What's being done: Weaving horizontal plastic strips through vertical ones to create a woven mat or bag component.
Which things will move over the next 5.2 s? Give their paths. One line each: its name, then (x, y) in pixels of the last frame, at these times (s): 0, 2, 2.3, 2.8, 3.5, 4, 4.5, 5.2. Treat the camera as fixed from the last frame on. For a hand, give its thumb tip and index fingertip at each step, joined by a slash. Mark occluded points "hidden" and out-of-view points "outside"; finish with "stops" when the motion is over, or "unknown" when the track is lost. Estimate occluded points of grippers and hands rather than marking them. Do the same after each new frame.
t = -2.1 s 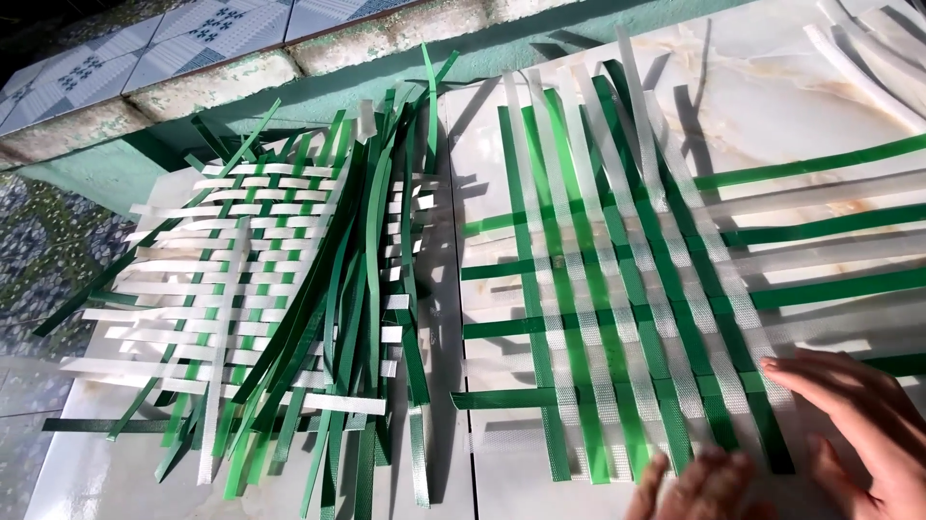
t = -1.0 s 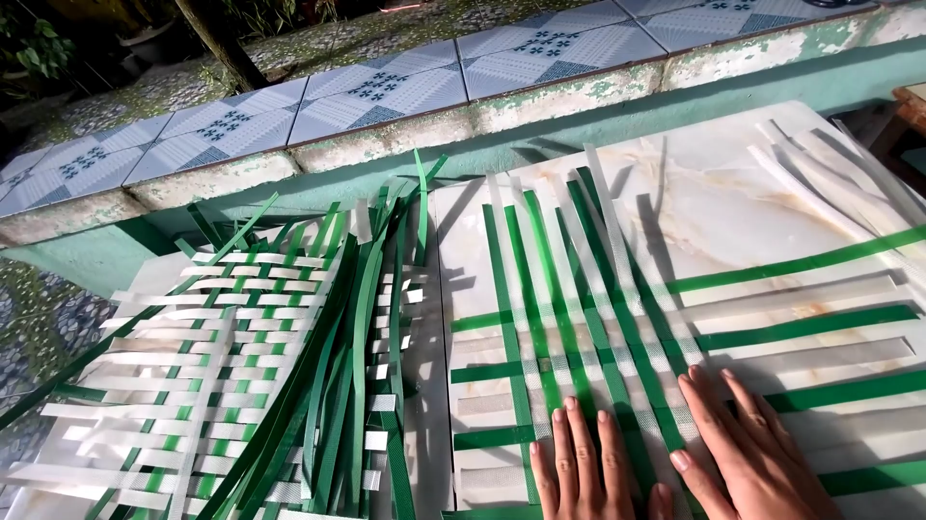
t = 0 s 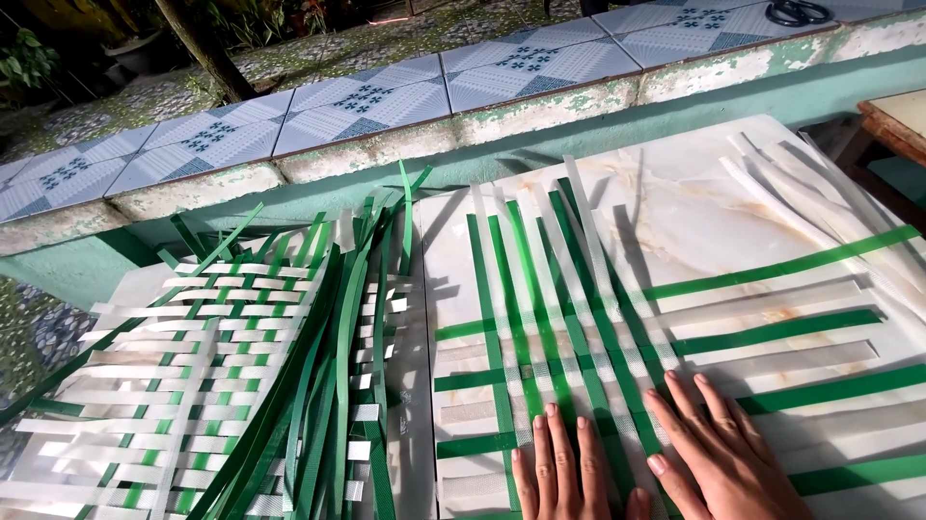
translucent white plastic strip: hidden (853, 271) (627, 279) (604, 290) (623, 282) (630, 277) (636, 289) (614, 252)
left hand: (645, 483)/(581, 419) (632, 496)/(577, 435) (586, 457)/(583, 433) (587, 450)/(581, 434) (585, 357)/(554, 361) (538, 312)/(525, 285) (529, 317)/(521, 281) (500, 311)/(510, 301)
right hand: (654, 459)/(643, 393) (905, 265)/(893, 237) (683, 281)/(673, 272) (552, 334)/(544, 291) (564, 323)/(548, 298) (569, 318)/(550, 297) (576, 317)/(557, 288) (559, 325)/(575, 331)

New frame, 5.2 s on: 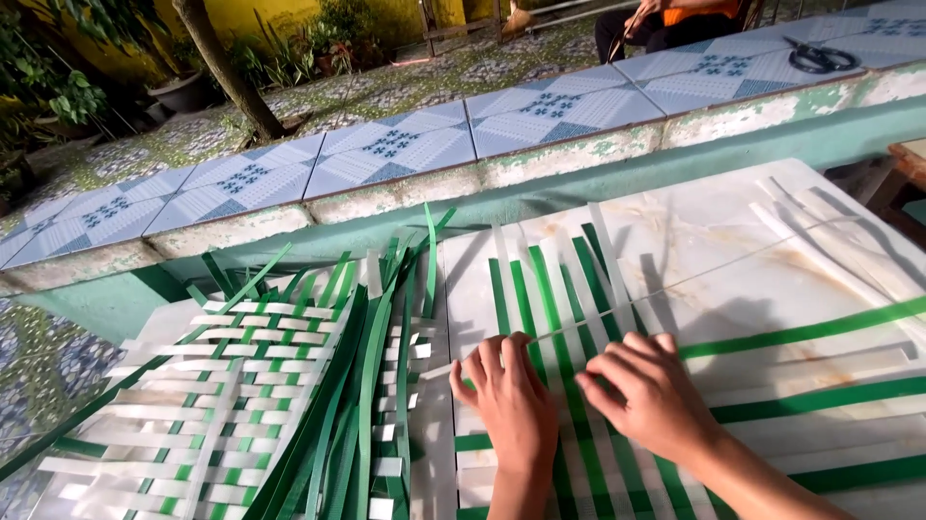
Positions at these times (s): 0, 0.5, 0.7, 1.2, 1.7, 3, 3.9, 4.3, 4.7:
translucent white plastic strip: (637, 300) (654, 295) (642, 289) (731, 241) (797, 264) (862, 208) (836, 202) (859, 226) (863, 202)
left hand: (519, 359)/(530, 348) (569, 335)/(568, 333) (545, 339)/(566, 321) (560, 363)/(548, 314) (573, 365)/(557, 328) (645, 346)/(638, 333) (647, 348)/(655, 307) (649, 343)/(661, 306) (640, 346)/(615, 299)
right hand: (581, 375)/(597, 382) (580, 356)/(562, 319) (576, 345)/(560, 316) (667, 281)/(663, 272) (789, 273)/(814, 248) (737, 272)/(766, 247) (728, 276)/(725, 263) (751, 268)/(748, 262) (742, 273)/(735, 266)

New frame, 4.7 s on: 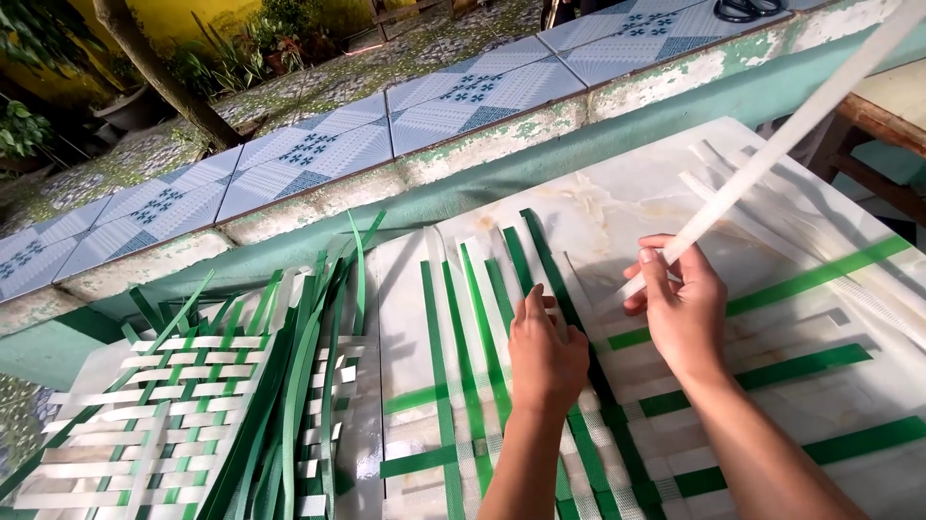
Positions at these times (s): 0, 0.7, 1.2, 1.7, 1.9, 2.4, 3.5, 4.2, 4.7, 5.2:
translucent white plastic strip: (760, 163) (657, 140) (622, 161) (745, 129) (784, 190) (756, 181) (726, 154) (743, 160) (685, 145) (723, 154)
left hand: (567, 334)/(540, 288) (559, 321)/(540, 296) (545, 275)/(565, 313) (541, 272)/(562, 296) (540, 264)/(548, 298) (539, 274)/(537, 306) (523, 282)/(554, 307) (502, 277)/(537, 302) (510, 277)/(538, 301) (546, 301)/(556, 299)
right hand: (651, 250)/(647, 242) (619, 255)/(608, 240) (627, 253)/(620, 229) (629, 247)/(618, 235) (621, 250)/(616, 260) (616, 254)/(604, 265) (592, 279)/(588, 276) (597, 275)/(618, 265) (593, 285)/(601, 280) (602, 285)/(616, 270)

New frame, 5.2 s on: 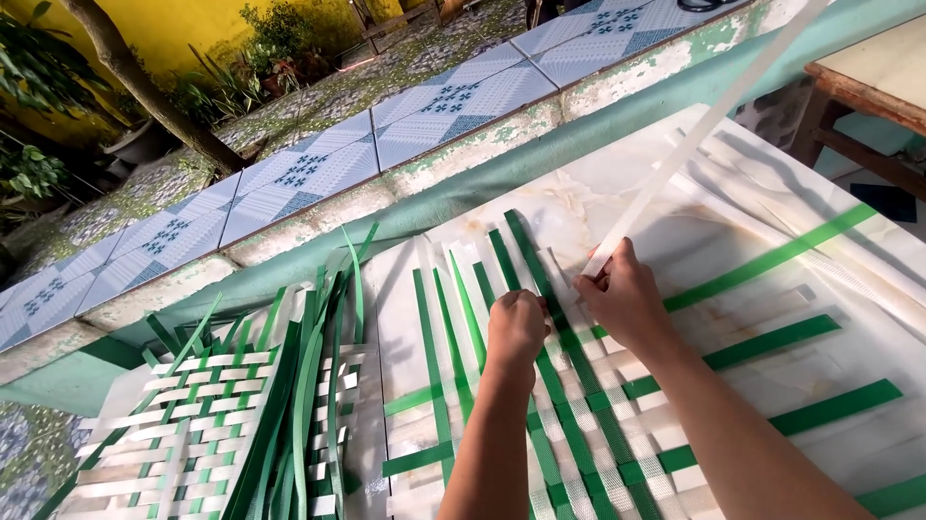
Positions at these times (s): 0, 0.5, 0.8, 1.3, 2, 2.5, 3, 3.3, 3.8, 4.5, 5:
translucent white plastic strip: (687, 147) (672, 158) (686, 160) (682, 161) (710, 199) (687, 163) (698, 159) (688, 159) (673, 166) (664, 199) (664, 194)
left hand: (534, 301)/(545, 299) (534, 305)/(547, 309) (528, 299)/(544, 307) (526, 282)/(545, 301) (517, 272)/(539, 292) (514, 279)/(539, 293) (502, 275)/(512, 279) (493, 259)/(499, 274) (496, 256)/(512, 283) (499, 289)/(517, 281) (480, 286)/(500, 287)
right hand: (585, 282)/(598, 266) (577, 285)/(590, 271) (578, 282)/(592, 270) (577, 282)/(590, 271) (596, 257)/(614, 248) (583, 281)/(593, 268) (594, 270)/(590, 271) (592, 271)/(588, 267) (590, 273)/(586, 269) (600, 268)/(596, 272) (597, 274)/(601, 261)

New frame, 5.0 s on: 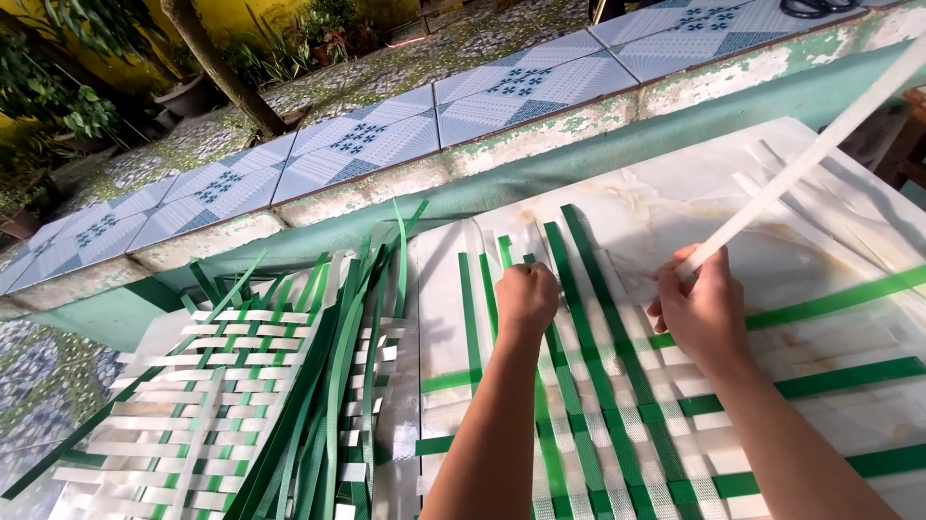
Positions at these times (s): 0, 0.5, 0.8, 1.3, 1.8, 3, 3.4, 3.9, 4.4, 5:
translucent white plastic strip: (760, 202) (770, 210) (781, 200) (760, 214) (750, 215) (737, 219) (733, 217) (730, 224) (721, 235) (718, 232)
left hand: (535, 274)/(552, 279) (535, 276)/(534, 274) (520, 274)/(522, 250) (513, 256)/(507, 239) (514, 252)/(525, 284) (498, 260)/(491, 244) (486, 237)/(497, 244) (488, 241)/(501, 255) (476, 258)/(502, 282) (469, 271)/(477, 257)
right hand: (668, 277)/(674, 265) (672, 273)/(678, 260) (672, 273)/(680, 260) (665, 275)/(676, 261) (686, 268)/(672, 260) (666, 274)/(673, 263) (662, 274)/(671, 262) (663, 274)/(673, 261) (647, 275)/(650, 279) (664, 272)/(660, 272)

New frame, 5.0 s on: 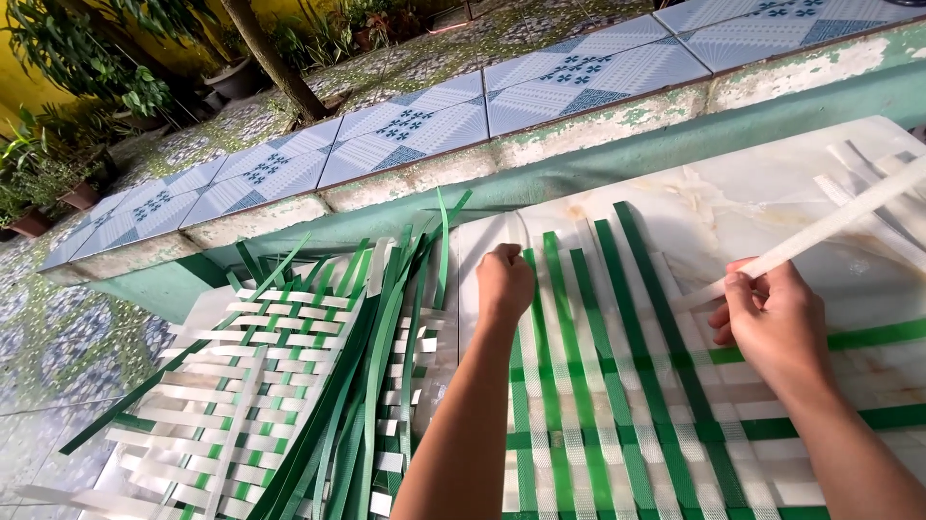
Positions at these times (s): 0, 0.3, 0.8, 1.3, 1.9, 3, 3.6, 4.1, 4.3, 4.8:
translucent white plastic strip: (803, 240) (804, 240) (801, 243) (794, 245) (778, 256) (767, 262) (770, 265) (767, 262) (767, 268) (767, 273)
left hand: (513, 266)/(521, 252) (521, 256)/(509, 247) (528, 243)/(527, 232) (537, 217)/(523, 234) (512, 255)/(528, 298) (493, 291)/(500, 290) (507, 297)/(495, 283) (492, 286)/(504, 288) stops
right hand: (734, 280)/(728, 280) (733, 281)/(728, 281) (736, 278)/(729, 280) (734, 280)/(728, 280) (730, 282)/(725, 280) (727, 286)/(731, 271) (729, 284)/(742, 267) (714, 288)/(731, 280) (738, 270)/(755, 270) (742, 282)/(750, 269)

